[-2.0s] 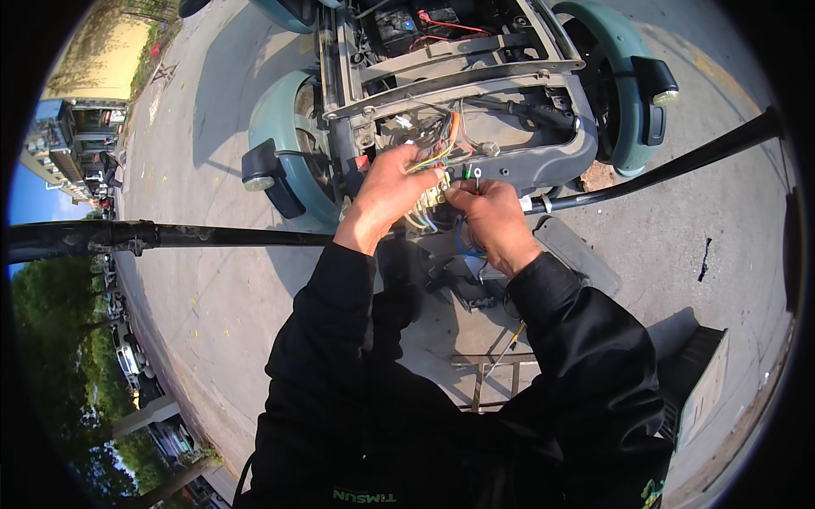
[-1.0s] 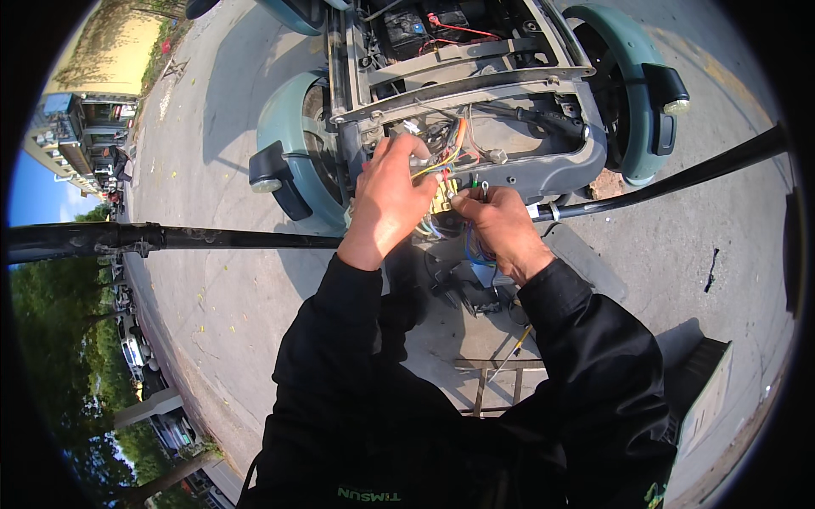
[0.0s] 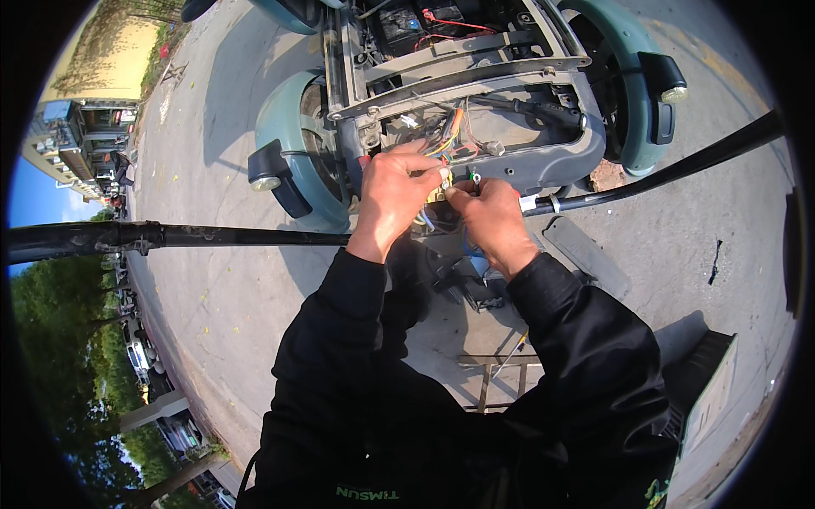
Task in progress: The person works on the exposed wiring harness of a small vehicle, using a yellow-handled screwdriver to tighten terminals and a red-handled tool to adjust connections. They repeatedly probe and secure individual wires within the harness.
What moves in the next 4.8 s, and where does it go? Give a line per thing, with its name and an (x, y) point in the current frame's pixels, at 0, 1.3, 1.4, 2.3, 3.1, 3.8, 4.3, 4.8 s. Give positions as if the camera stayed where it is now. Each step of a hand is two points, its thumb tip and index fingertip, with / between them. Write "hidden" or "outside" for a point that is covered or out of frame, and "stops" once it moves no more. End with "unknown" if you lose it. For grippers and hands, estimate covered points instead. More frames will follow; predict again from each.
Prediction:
grey controller box with coloured wires: (478, 260) (474, 258) (474, 258) (484, 240) (491, 236) (497, 235) (493, 234) (489, 236)
left hand: (439, 173)/(438, 160) (433, 175)/(423, 159) (432, 173)/(420, 156) (436, 174)/(421, 148) (436, 177)/(431, 154) stops
right hand: (448, 192)/(453, 201) (448, 191)/(450, 196) (448, 191)/(449, 195) (458, 168)/(456, 165) (450, 167)/(453, 166) (465, 162)/(471, 160) (451, 173)/(455, 172) (446, 172)/(452, 166)

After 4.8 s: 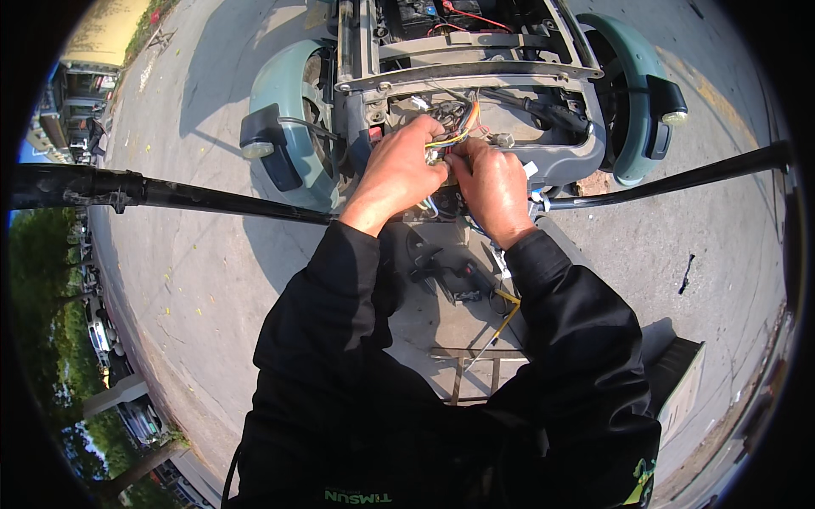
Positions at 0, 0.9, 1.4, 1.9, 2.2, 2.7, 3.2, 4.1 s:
grey controller box with coloured wires: (486, 227) (486, 233) (486, 236) (487, 232) (520, 265) (484, 261) (455, 247) (447, 240)
left hand: (435, 165)/(433, 138) (434, 155)/(447, 152) (442, 165)/(448, 155) (450, 167)/(446, 157) (449, 165)/(446, 155) (445, 171)/(448, 155) (443, 182)/(449, 155) (442, 186)/(448, 155)
right hand: (451, 158)/(455, 153) (453, 163)/(472, 151) (487, 185)/(476, 170) (488, 214)/(492, 194) (475, 251)/(468, 247) (432, 269)/(422, 259) (459, 203)/(447, 201) (457, 177)/(457, 183)

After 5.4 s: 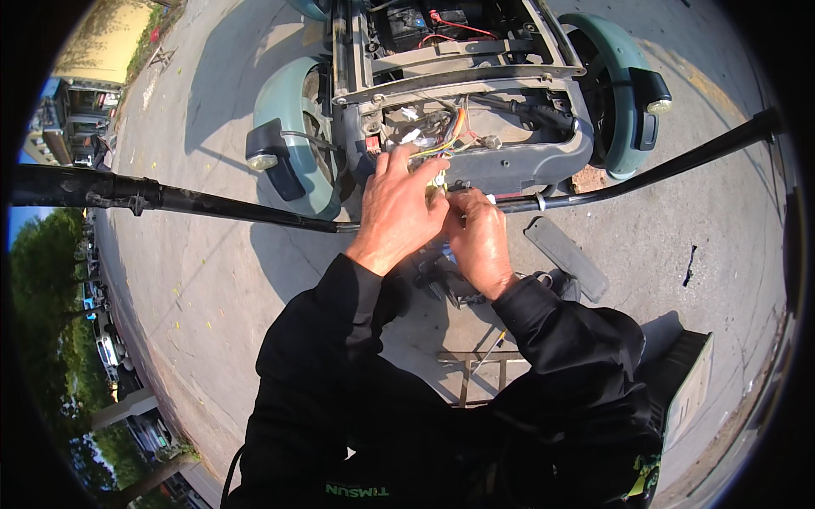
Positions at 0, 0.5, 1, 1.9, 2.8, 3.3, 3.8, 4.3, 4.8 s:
grey controller box with coloured wires: (446, 255) (453, 251) (466, 242) stops
left hand: (434, 194)/(443, 165) (433, 195)/(443, 164) (446, 199)/(445, 163) (443, 197)/(444, 160) (463, 186)/(460, 157) (456, 195)/(454, 158) (444, 196)/(448, 159) (441, 199)/(443, 159) (440, 195)/(441, 156)
right hand: (447, 211)/(443, 197) (460, 214)/(460, 198) (514, 164)/(516, 154) (452, 182)/(450, 173) (476, 173)/(470, 166) (462, 180)/(461, 172) (446, 182)/(452, 172) stops

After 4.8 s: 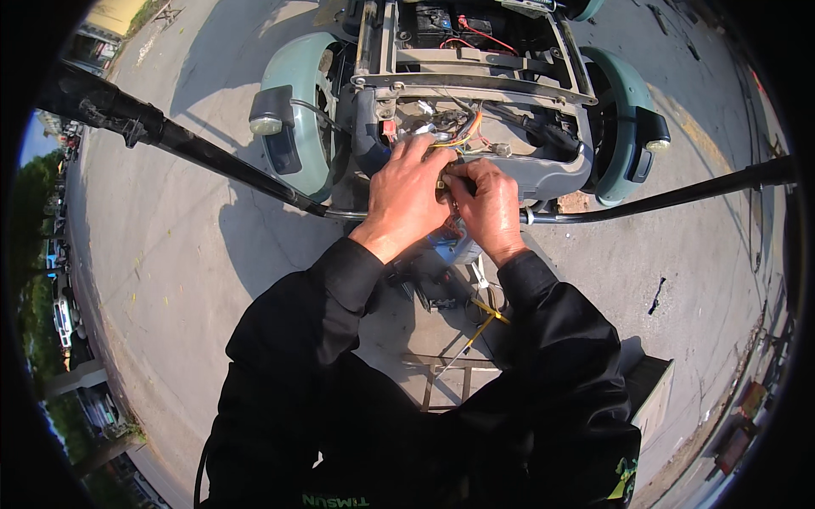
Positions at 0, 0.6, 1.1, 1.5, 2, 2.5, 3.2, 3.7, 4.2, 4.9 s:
yellow T-handle socket wrench: (480, 330) (480, 330) (480, 330) (480, 330) (489, 334) (614, 192) (583, 166) (582, 164) (583, 146) (601, 139)
left hand: (440, 193)/(449, 155) (446, 184)/(452, 151) (449, 194)/(459, 145) (448, 191)/(455, 157) (449, 194)/(456, 161) (455, 188)/(460, 157) (460, 192)/(458, 155) (459, 194)/(460, 152) (456, 193)/(458, 157) (453, 193)/(457, 157)
right hand: (450, 178)/(454, 171) (448, 171)/(458, 163) (456, 171)/(462, 160) (477, 332)/(476, 337) (489, 322)/(492, 329) (654, 161)/(625, 146) (602, 132)/(589, 126) (563, 128)/(568, 126) (544, 136)/(554, 132) (571, 135)/(570, 117)

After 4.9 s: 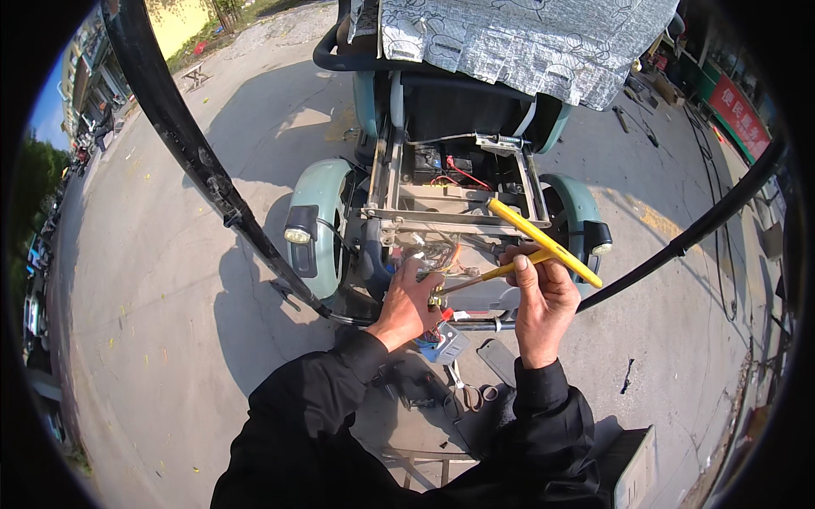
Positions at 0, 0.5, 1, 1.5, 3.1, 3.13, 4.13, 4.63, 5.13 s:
yellow T-handle socket wrench: (520, 265) (506, 256) (490, 267) (524, 264) (503, 302) (502, 306) (498, 301) (503, 282) (510, 300)
right hand: (517, 259)/(519, 247) (503, 248)/(581, 190) (525, 261)/(506, 239) (540, 226)/(560, 246) (539, 277)/(529, 237) (540, 282)/(518, 236) (546, 281)/(509, 256) (516, 255)/(537, 261) (521, 292)/(530, 286)

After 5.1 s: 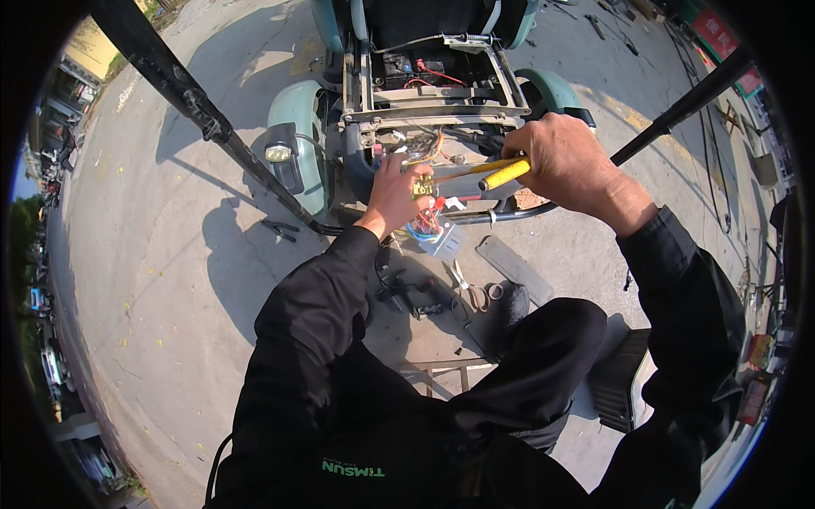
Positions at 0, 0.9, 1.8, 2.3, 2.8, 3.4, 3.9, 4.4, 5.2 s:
yellow terminal block with wires: (423, 186) (422, 186) (418, 185) (411, 182) (410, 185) (417, 188) (414, 187) (409, 189) (406, 190)
yellow T-handle socket wrench: (499, 167) (491, 167) (501, 307) (467, 329) stops
grey controller box with coloured wires: (441, 238) (441, 238) (441, 238) (441, 238) (430, 236) (425, 237) (424, 237) (432, 240) (433, 242)
left hand: (426, 199)/(428, 171) (418, 199)/(430, 173) (398, 188)/(412, 163) (372, 286)/(371, 268) (388, 167)/(393, 159) (395, 181)/(396, 163) (393, 175)/(399, 164) (399, 167)/(399, 161) (399, 178)/(396, 174)
right hand: (509, 163)/(518, 158) (508, 177)/(513, 159) (498, 299)/(499, 299) (440, 294)/(446, 290) (452, 237)/(436, 222) (430, 218)/(427, 217) (424, 223)/(427, 224) (433, 192)/(433, 193) (414, 176)/(420, 179)

